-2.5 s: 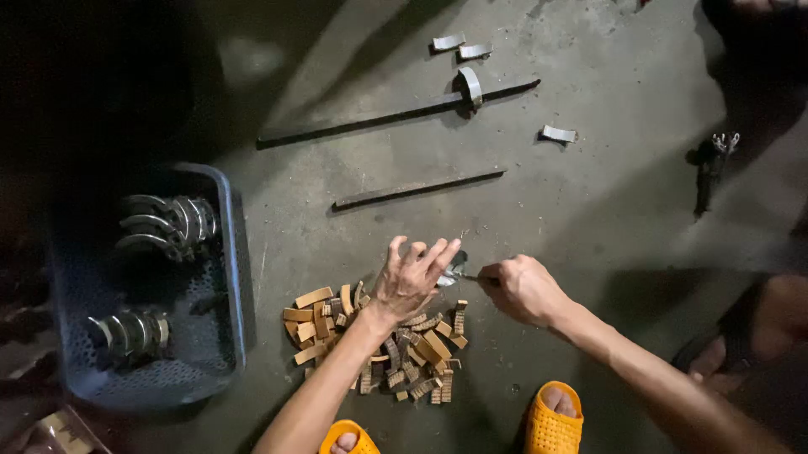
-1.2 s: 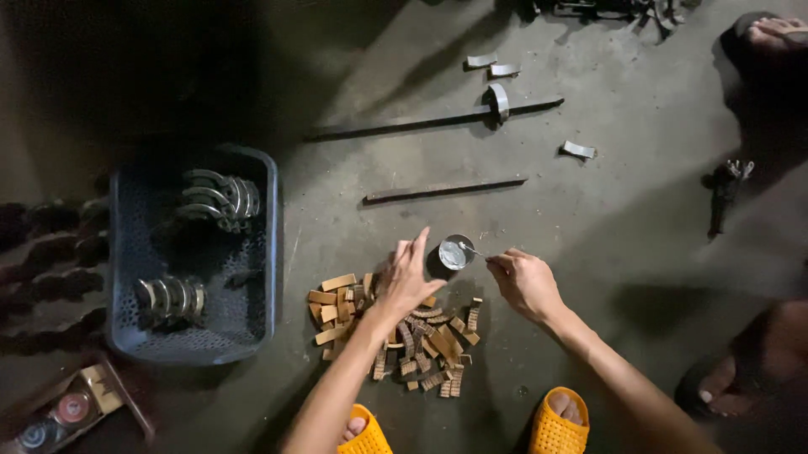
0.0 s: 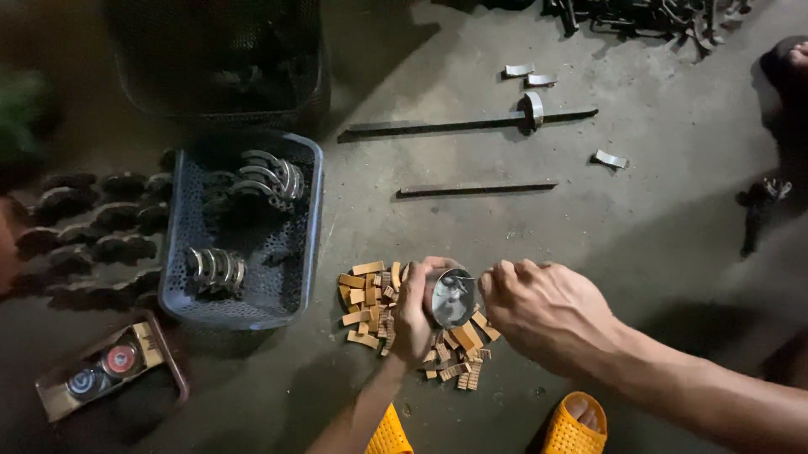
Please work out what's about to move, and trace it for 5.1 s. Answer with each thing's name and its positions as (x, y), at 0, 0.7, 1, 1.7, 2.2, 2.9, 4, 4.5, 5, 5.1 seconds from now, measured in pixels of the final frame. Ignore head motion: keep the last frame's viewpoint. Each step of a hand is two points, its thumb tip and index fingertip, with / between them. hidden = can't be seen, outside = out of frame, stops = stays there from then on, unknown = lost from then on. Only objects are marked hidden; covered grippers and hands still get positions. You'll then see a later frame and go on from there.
small metal cup of grey paste: (451, 296) (469, 298) (469, 299) (470, 287) (460, 283) (461, 282) (450, 278) (458, 275) stops
thin metal spatula: (470, 280) (480, 286) (480, 287) (475, 295) (482, 298) (480, 269) (471, 302) (467, 283) (482, 285) (487, 266)
left hand: (415, 269)/(457, 265) (444, 274)/(476, 272) (446, 277)/(476, 275) (438, 258)/(466, 261) (440, 269)/(468, 252) (434, 261)/(466, 254) (439, 276)/(456, 248) (428, 248)/(469, 247) (437, 282)/(453, 256) (433, 271)/(452, 255)
right hand: (502, 297)/(505, 280) (501, 291)/(511, 288) (501, 294)/(514, 292) (489, 320)/(499, 319) (494, 301)/(511, 325) (514, 282)/(505, 267) (480, 307)/(490, 330) (488, 317)/(489, 279) (495, 291)/(494, 301) (499, 282)/(504, 291)

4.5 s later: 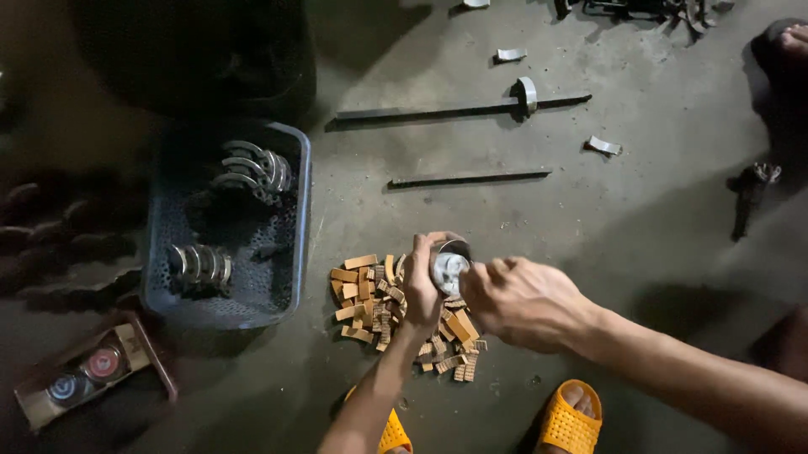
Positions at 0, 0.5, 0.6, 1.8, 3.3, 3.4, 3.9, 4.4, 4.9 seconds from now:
thin metal spatula: (460, 274) (475, 275) (478, 256) (467, 266) (455, 278) (460, 255) (456, 286) (468, 253) (459, 272)
left hand: (419, 240)/(460, 238) (428, 275)/(444, 247) (424, 263)/(443, 246) (429, 243)/(461, 244) (416, 243)/(449, 242) (423, 241)/(456, 241) (421, 240)/(454, 240) (422, 240)/(456, 240) (424, 248)/(451, 240)
right hand: (482, 308)/(481, 269) (487, 281)/(487, 291) (492, 272)/(497, 281) (490, 302)/(489, 276) (468, 300)/(475, 295) (475, 262)/(487, 271) (476, 306)/(479, 306) (497, 267)/(492, 259) (479, 292)/(475, 282)

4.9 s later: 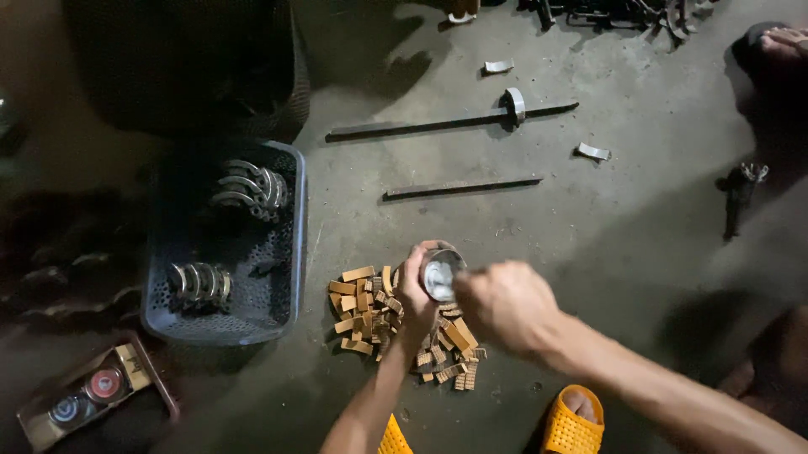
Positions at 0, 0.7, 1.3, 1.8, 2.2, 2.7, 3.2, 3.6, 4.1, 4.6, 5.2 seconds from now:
small metal cup of grey paste: (442, 275) (440, 278) (432, 279) (438, 281) (441, 283) (439, 281) (443, 279) (440, 281) (442, 278) (429, 267) (482, 242)
thin metal spatula: (454, 277) (450, 296) (459, 276) (456, 281) (461, 282) (465, 280) (467, 279) (473, 283) (478, 281) (496, 273) (521, 268)
left hand: (419, 255)/(445, 246) (419, 252)/(448, 253) (412, 250)/(431, 252) (414, 258)/(443, 257) (420, 258)/(453, 265) (418, 258)/(452, 264) (420, 259)/(443, 259) (423, 257)/(444, 270) (423, 246)/(439, 259) (448, 292)/(429, 252) (480, 267)/(460, 230)
right hand: (474, 297)/(471, 287) (474, 303)/(470, 305) (492, 293)/(493, 291) (489, 299)/(477, 275) (486, 295)/(483, 283) (491, 294)/(487, 288) (495, 287)/(495, 290) (503, 294)/(506, 293) (492, 292)/(491, 300) (512, 288)/(506, 292) (535, 284)/(526, 285)

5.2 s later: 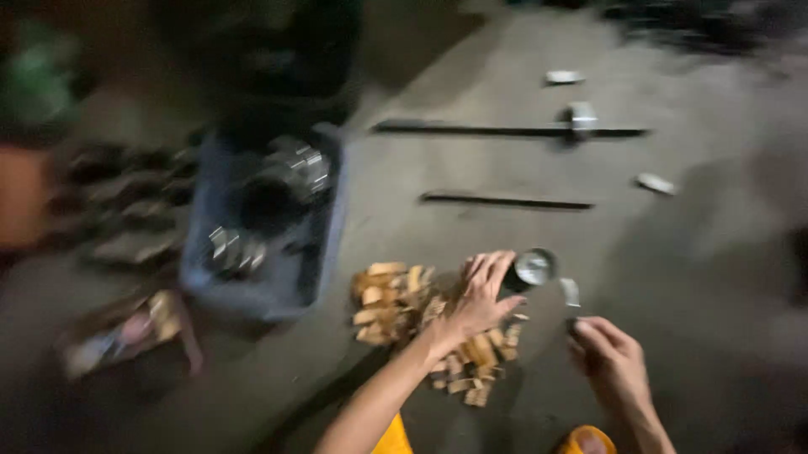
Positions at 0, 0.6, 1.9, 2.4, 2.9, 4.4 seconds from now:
thin metal spatula: (572, 306) (545, 296) (553, 300) (527, 291) (574, 322) (553, 370)
curved metal brake shoe: (256, 255) (256, 255) (250, 253) (286, 247) (454, 298) (525, 336)
left hand: (528, 298)/(514, 251) (431, 338)/(431, 323) (250, 276)/(247, 265) (297, 249)/(294, 264) (457, 344)/(462, 319) (524, 386)/(522, 375)
right hand: (585, 328)/(574, 326) (551, 320)/(552, 314) (557, 331)/(561, 331) (536, 316)/(540, 311) (588, 350)/(596, 331) (590, 397)/(598, 396)

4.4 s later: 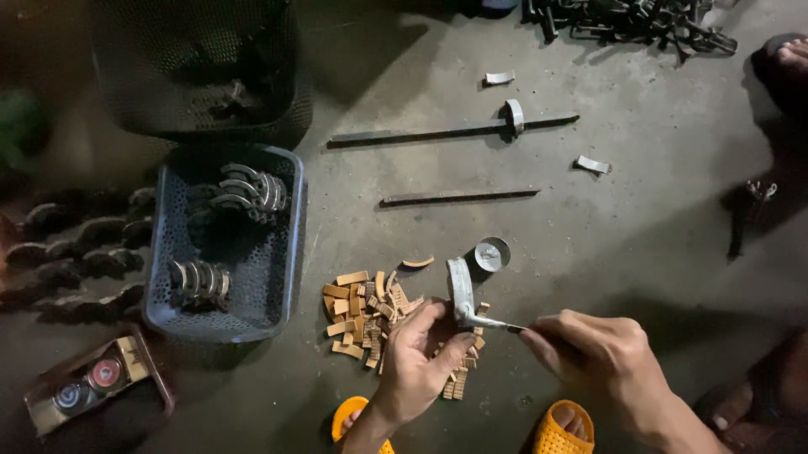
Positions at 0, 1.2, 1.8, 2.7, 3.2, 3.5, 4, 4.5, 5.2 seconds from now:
thin metal spatula: (497, 324) (522, 308) (546, 253) (530, 317) (520, 286) (495, 280) (481, 295) stops
curved metal brake shoe: (461, 293) (494, 327) (470, 243) (551, 102) (532, 112) stops
left hand: (472, 340)/(469, 331) (482, 365)/(481, 347) (460, 278)/(469, 267) (541, 130)/(542, 126) (416, 226)/(417, 218) (375, 311)/(377, 300) (448, 369)/(451, 362) (333, 307)/(330, 295) (373, 303)/(373, 298)
right hand: (532, 341)/(538, 338) (541, 320)/(543, 340) (551, 282)/(553, 265) (539, 336)/(536, 332) (526, 309)/(528, 293) (502, 304)/(506, 295) (487, 318)/(491, 310) stops

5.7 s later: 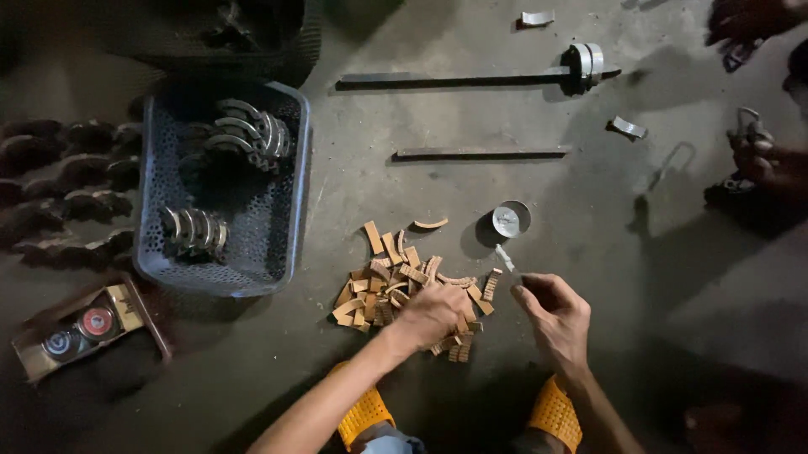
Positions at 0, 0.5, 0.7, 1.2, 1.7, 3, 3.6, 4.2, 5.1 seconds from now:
thin metal spatula: (509, 265) (518, 244) (488, 262) (496, 256) (497, 255) (512, 224) (500, 254) (534, 236) (496, 314)
tan curved brake lining: (432, 270) (416, 245) (440, 257) (449, 264) (466, 265) (475, 265) (455, 255) (455, 263) (489, 20)
left hand: (459, 309)/(451, 315) (407, 267)/(395, 249) (439, 290)/(415, 280) (453, 298)/(431, 287) (461, 302)/(441, 291) (465, 297)/(451, 274) (453, 287)/(436, 276) (443, 290)/(433, 271) (475, 32)/(473, 19)
right hand: (511, 291)/(519, 280) (531, 271)/(527, 268) (510, 294)/(497, 296) (515, 278)/(509, 276) (513, 279)/(511, 279) (524, 256)/(510, 250) (520, 279)/(516, 284) (545, 260)/(530, 266) (529, 317)/(524, 320)

